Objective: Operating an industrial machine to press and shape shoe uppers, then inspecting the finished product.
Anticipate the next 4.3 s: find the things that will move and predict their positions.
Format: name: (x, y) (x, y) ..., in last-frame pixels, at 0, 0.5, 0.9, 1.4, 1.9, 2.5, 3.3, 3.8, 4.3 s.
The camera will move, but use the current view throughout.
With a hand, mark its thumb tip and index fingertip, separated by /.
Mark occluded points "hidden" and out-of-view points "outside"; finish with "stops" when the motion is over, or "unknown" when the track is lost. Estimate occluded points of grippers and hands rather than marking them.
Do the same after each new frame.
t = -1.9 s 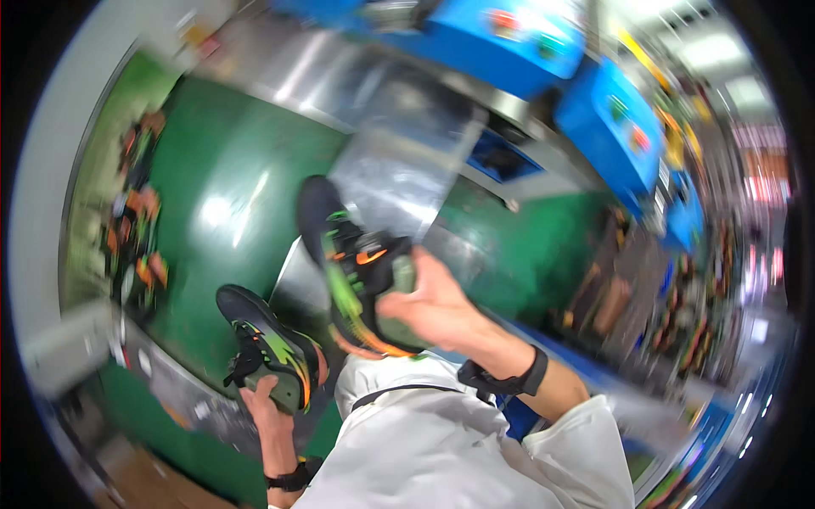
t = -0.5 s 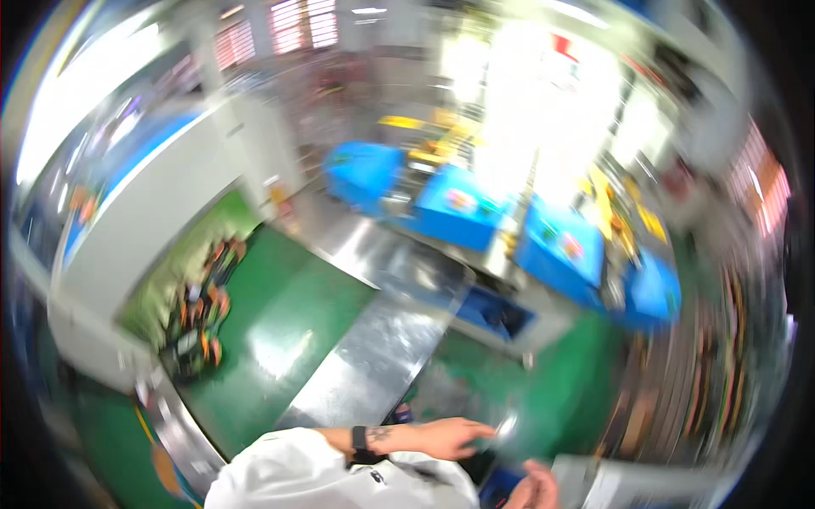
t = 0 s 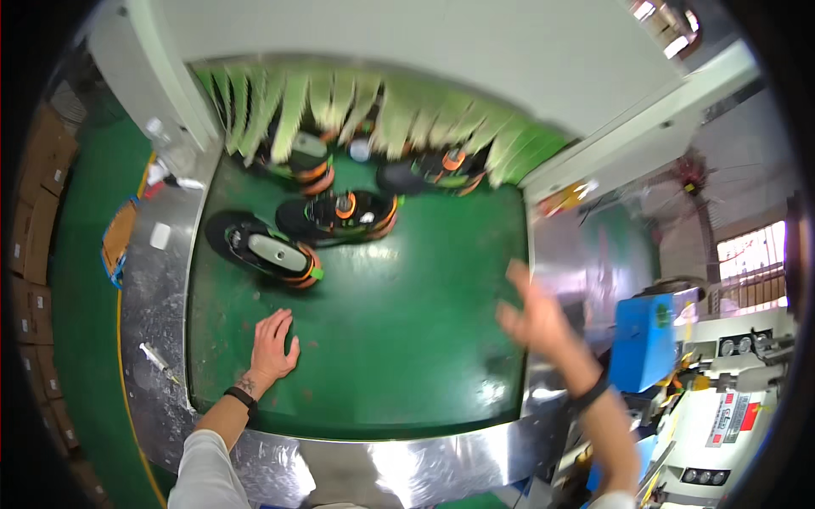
black and green sneaker with orange dial: (433, 172) (457, 171) (417, 188) (410, 222) (407, 211) (416, 275) (489, 471) stops
black and green sneaker with orange dial: (339, 216) (339, 216) (339, 216) (339, 216) (346, 225) (367, 312) (444, 467) outside outside
left hand: (296, 337)/(293, 314) (299, 341)/(300, 319) (300, 342)/(302, 319) (300, 343)/(301, 320) (303, 341)/(304, 318) (303, 340)/(303, 319) (356, 499)/(354, 484) outside outside
right hand: (510, 311)/(523, 266) (486, 183)/(475, 146) (435, 204)/(448, 176) (436, 252)/(458, 209) (408, 253)/(440, 215) (425, 333)/(433, 297) (411, 485)/(443, 459) outside outside

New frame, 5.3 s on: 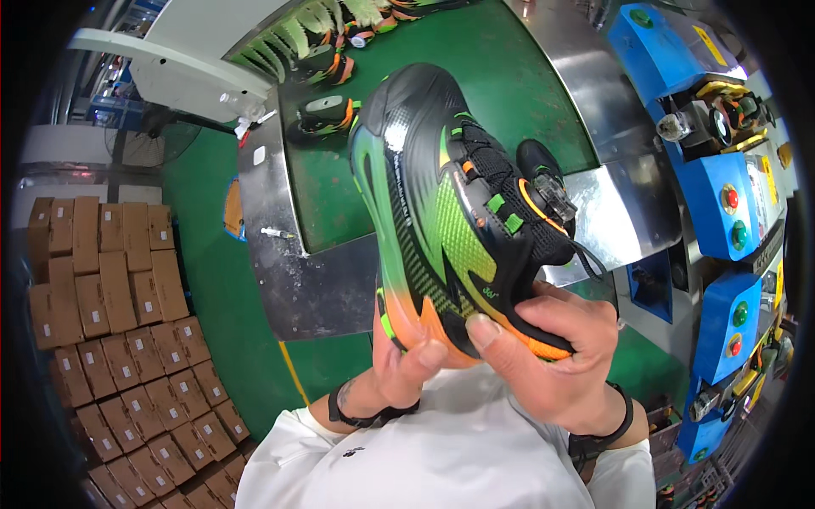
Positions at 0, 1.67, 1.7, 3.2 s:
black and green sneaker with orange dial: (458, 223) (457, 205) (452, 206) (387, 241)
left hand: (435, 327)/(446, 252) (435, 273)/(390, 220) (431, 277)/(384, 223) (360, 258)/(389, 243)
right hand: (477, 324)/(497, 317) (473, 277)/(453, 267) (466, 278)/(445, 269) (377, 281)/(391, 275)

